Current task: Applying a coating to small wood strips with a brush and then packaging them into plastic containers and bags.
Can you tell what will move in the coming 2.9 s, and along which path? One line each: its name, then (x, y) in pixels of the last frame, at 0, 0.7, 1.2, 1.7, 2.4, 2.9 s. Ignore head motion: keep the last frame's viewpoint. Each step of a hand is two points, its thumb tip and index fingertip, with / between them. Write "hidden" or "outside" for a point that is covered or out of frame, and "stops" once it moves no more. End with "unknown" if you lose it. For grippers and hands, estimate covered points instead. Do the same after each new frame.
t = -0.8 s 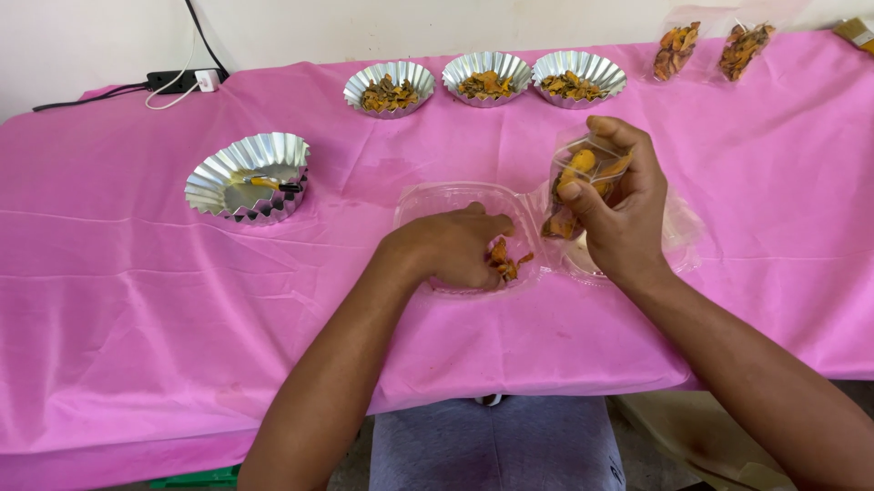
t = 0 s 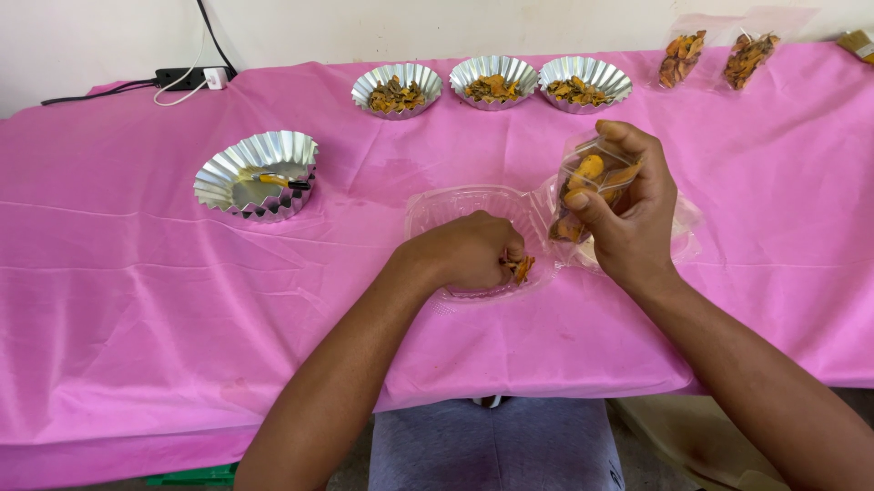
handful of orange wood chips: (519, 267) (508, 246) (620, 117) hidden hidden hidden
small orange wood chip: hidden (490, 284) (490, 284) (490, 284) (493, 281) (505, 228)
left hand: (504, 275)/(505, 275) (500, 257)/(502, 259) (625, 145)/(614, 152) (549, 164)/(573, 154) (487, 287)/(488, 264) (487, 234)/(485, 234)
right hand: (572, 198)/(608, 128) (563, 204)/(606, 131) (545, 215)/(588, 150) (538, 214)/(584, 137) (566, 200)/(604, 130) (554, 205)/(595, 132)

